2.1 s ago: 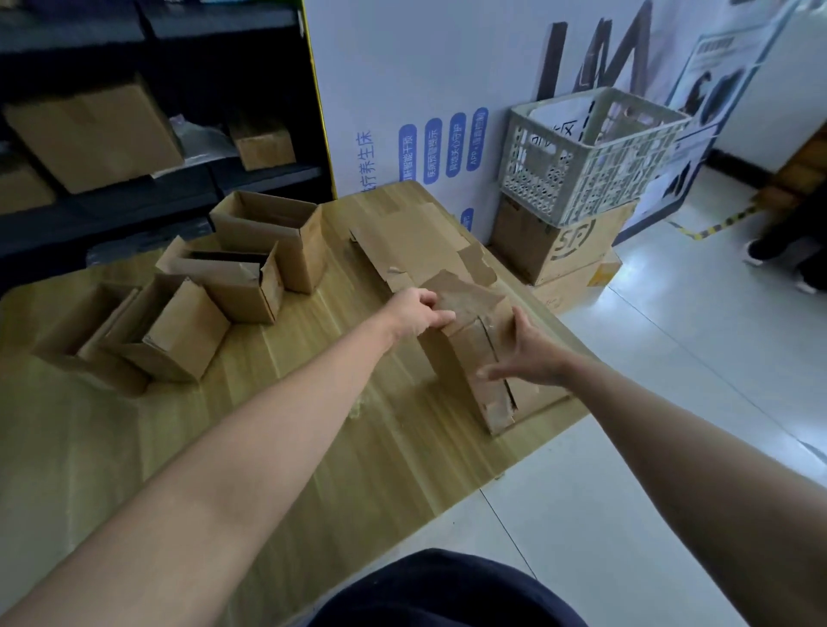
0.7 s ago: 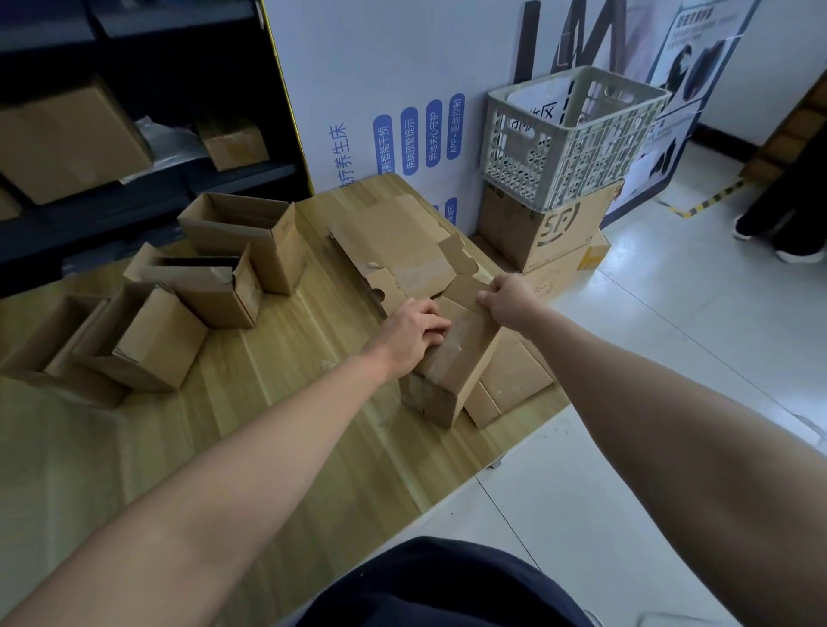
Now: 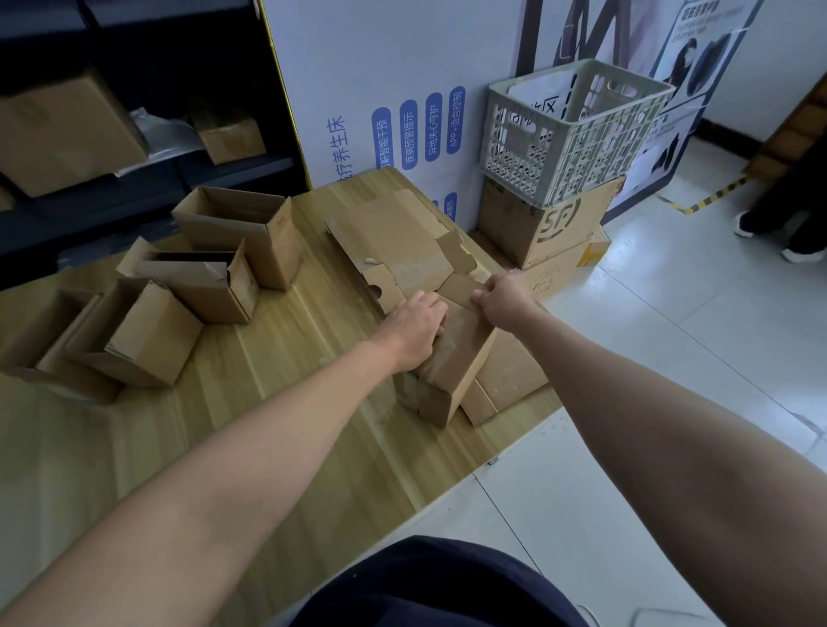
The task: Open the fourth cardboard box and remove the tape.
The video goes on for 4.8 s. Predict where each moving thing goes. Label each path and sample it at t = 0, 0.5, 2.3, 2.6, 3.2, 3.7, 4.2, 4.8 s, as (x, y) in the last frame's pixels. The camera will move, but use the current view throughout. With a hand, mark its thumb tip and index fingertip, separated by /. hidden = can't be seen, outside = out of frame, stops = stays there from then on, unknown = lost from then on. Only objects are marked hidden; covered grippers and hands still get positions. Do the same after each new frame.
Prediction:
brown cardboard box: (447, 353) (444, 353) (445, 359) (442, 353) (440, 339) (443, 343) (463, 341) (456, 345)
strip of clear packing tape: hidden hidden hidden hidden (407, 313) (409, 318) (460, 308) (442, 318)
left hand: (438, 315)/(442, 320) (431, 335)/(440, 310) unknown
right hand: (476, 286)/(481, 292) (474, 288)/(476, 295) (475, 297)/(484, 303) (474, 293)/(483, 307) (491, 292)/(498, 269) (445, 358)/(439, 262) (470, 355)/(474, 265) (469, 297)/(475, 273)

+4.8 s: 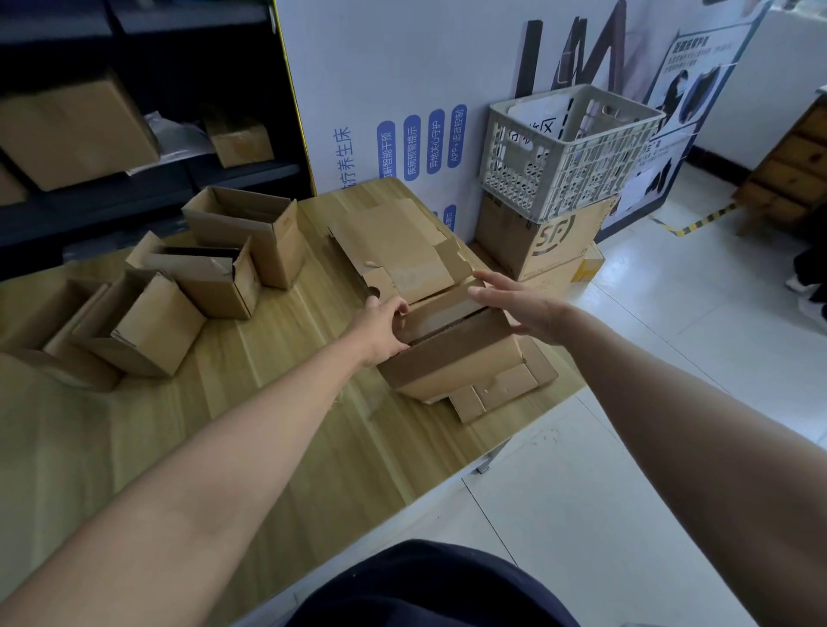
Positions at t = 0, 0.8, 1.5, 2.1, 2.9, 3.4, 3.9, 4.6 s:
brown cardboard box: (450, 343) (446, 350) (433, 341) (419, 334) (413, 335) (408, 331) (413, 329) (413, 324)
strip of clear packing tape: (437, 317) (427, 303) (428, 358) (429, 368) (403, 387) (412, 388) (398, 361) (389, 322)
left hand: (408, 347)/(406, 317) (395, 316)/(399, 306) (425, 340)/(433, 312) (420, 374)/(412, 364) (393, 371)/(405, 374) (380, 384)/(389, 384) (390, 379)/(378, 368) (409, 331)/(381, 334)
right hand: (463, 295)/(470, 275) (471, 282)/(487, 267) (459, 286)/(457, 287) (446, 295)/(445, 302) (446, 295)/(441, 298) (439, 293)/(435, 294) (446, 290)/(444, 290) (449, 272)/(442, 272)

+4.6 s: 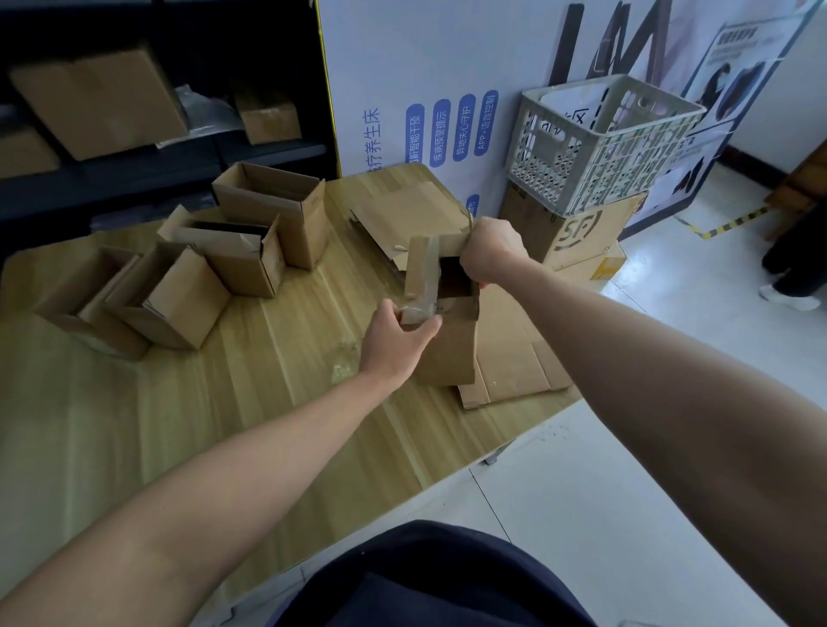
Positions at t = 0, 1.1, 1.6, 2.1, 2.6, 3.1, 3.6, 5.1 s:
brown cardboard box: (443, 310) (474, 359) (472, 357) (473, 359) (469, 344) (457, 361) (432, 374) (452, 324)
strip of clear packing tape: (419, 308) hidden hidden hidden (419, 283) (434, 299) (406, 298) (418, 295)
left hand: (440, 317)/(410, 319) (427, 321)/(429, 322) (420, 341)/(433, 342) (448, 354)/(445, 350) (408, 275)/(409, 273) (398, 281)/(409, 284) (385, 271)/(393, 274) (417, 293)/(408, 297)
right hand: (483, 260)/(475, 260) (457, 307)/(446, 296) (452, 316)/(442, 305) (451, 320)/(441, 310) (425, 298)/(433, 257) (488, 339)/(479, 292) (439, 327)/(431, 263) (444, 339)/(451, 247)

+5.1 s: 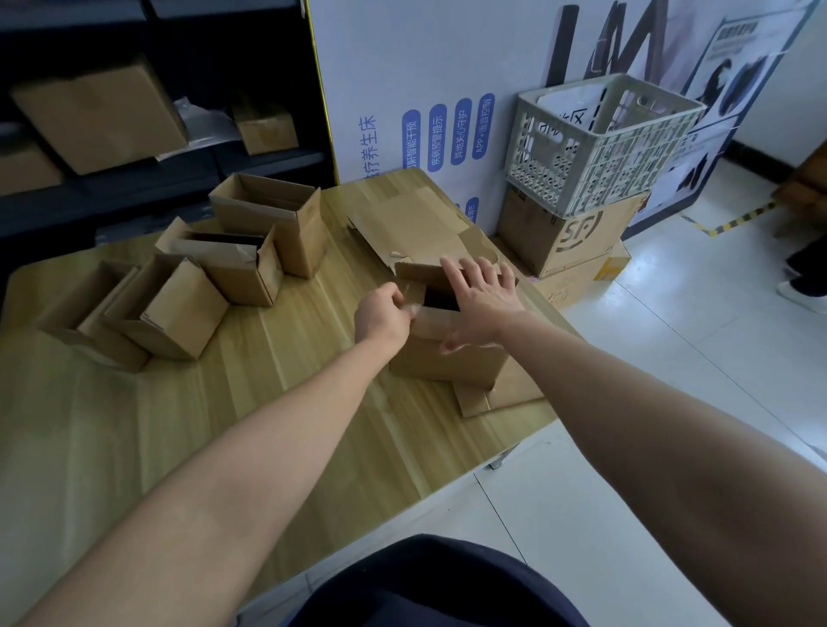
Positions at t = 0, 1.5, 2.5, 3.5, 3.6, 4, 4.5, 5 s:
brown cardboard box: (447, 331) (431, 338) (443, 331) (421, 273) (423, 270) (429, 251) (414, 260) (431, 294)
strip of clear packing tape: (411, 304) (342, 373) hidden (344, 385) stops
left hand: (411, 300)/(403, 305) (341, 369)/(345, 367) (405, 287)/(392, 299) (349, 264)/(357, 277) (349, 264)/(358, 273) (356, 256)/(367, 268) (348, 242)/(352, 248) (391, 301)/(388, 288)
right hand: (439, 347)/(444, 254) (442, 349)/(442, 283) (472, 281)/(479, 286) (486, 280)/(508, 255) (459, 268)/(501, 247) (468, 260)/(520, 230) (487, 277)/(474, 271) (467, 283)/(484, 269)

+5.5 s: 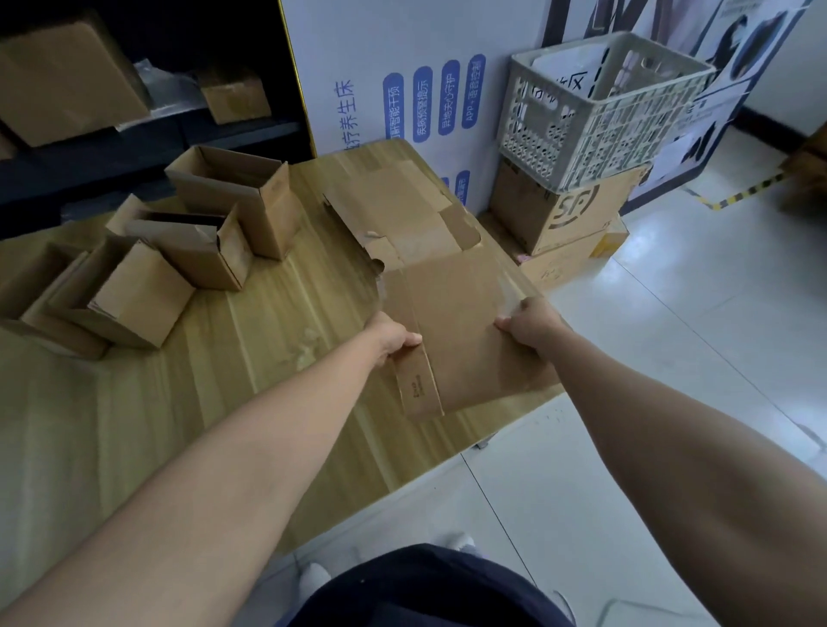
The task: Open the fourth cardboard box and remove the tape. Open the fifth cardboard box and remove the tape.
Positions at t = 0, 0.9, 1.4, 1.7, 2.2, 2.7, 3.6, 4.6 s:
brown cardboard box: (463, 330) (479, 331) (478, 315) stops
small brown cardboard box: (123, 292) (123, 292) (123, 292) (123, 292) (134, 296) (139, 340) (165, 404) (161, 404)
left hand: (422, 340)/(400, 330) (445, 336)/(409, 315) (300, 293)/(304, 281) (71, 316)/(77, 294) outside (56, 366)/(34, 318) (83, 404)/(87, 398) (64, 399)/(64, 409)
right hand: (497, 314)/(517, 315) (504, 329)/(518, 308) (347, 275)/(346, 253) (116, 298)/(111, 272) (102, 312)/(105, 303) (124, 280)/(145, 289) (135, 417)/(139, 349) (133, 417)/(141, 351)

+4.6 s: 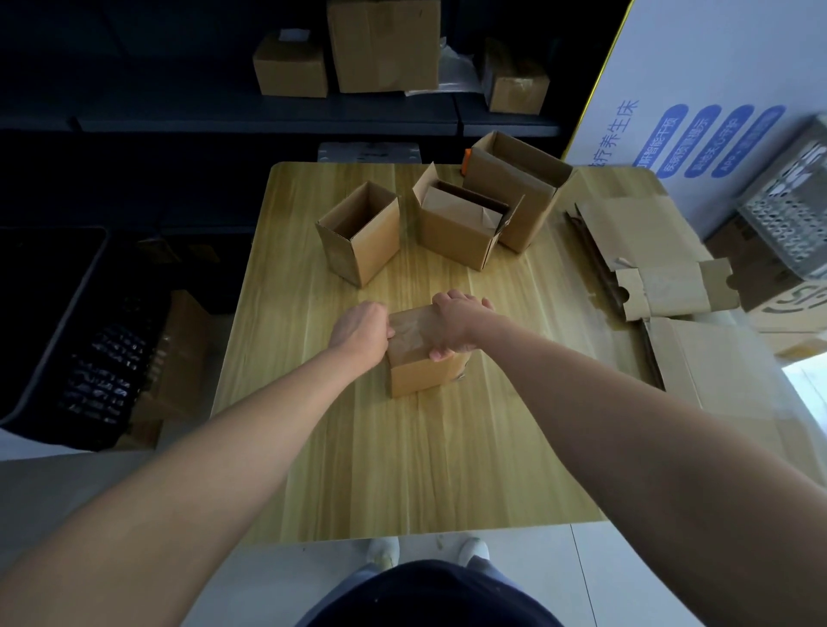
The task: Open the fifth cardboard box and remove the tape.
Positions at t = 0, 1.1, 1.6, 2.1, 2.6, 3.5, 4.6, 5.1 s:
small brown cardboard box: (423, 350) (423, 351) (433, 342) (417, 337) (428, 356) (578, 293) (596, 274) (514, 263)
strip of clear packing tape: (406, 339) (388, 346) (401, 309) (369, 310) (419, 321) (416, 268) (544, 348) (506, 356)
left hand: (388, 321)/(383, 329) (383, 339)/(381, 339) (403, 293)/(401, 294) (316, 301)/(320, 289) (444, 334)/(391, 314) (389, 268)/(390, 266) (535, 367)/(530, 370) (480, 356)/(479, 360)
right hand: (428, 357)/(435, 301) (427, 357)/(432, 303) (396, 357)/(400, 265) (425, 356)/(450, 294) (422, 376)/(444, 308) (576, 323)/(617, 265) (611, 312)/(660, 254) (516, 298)/(562, 238)

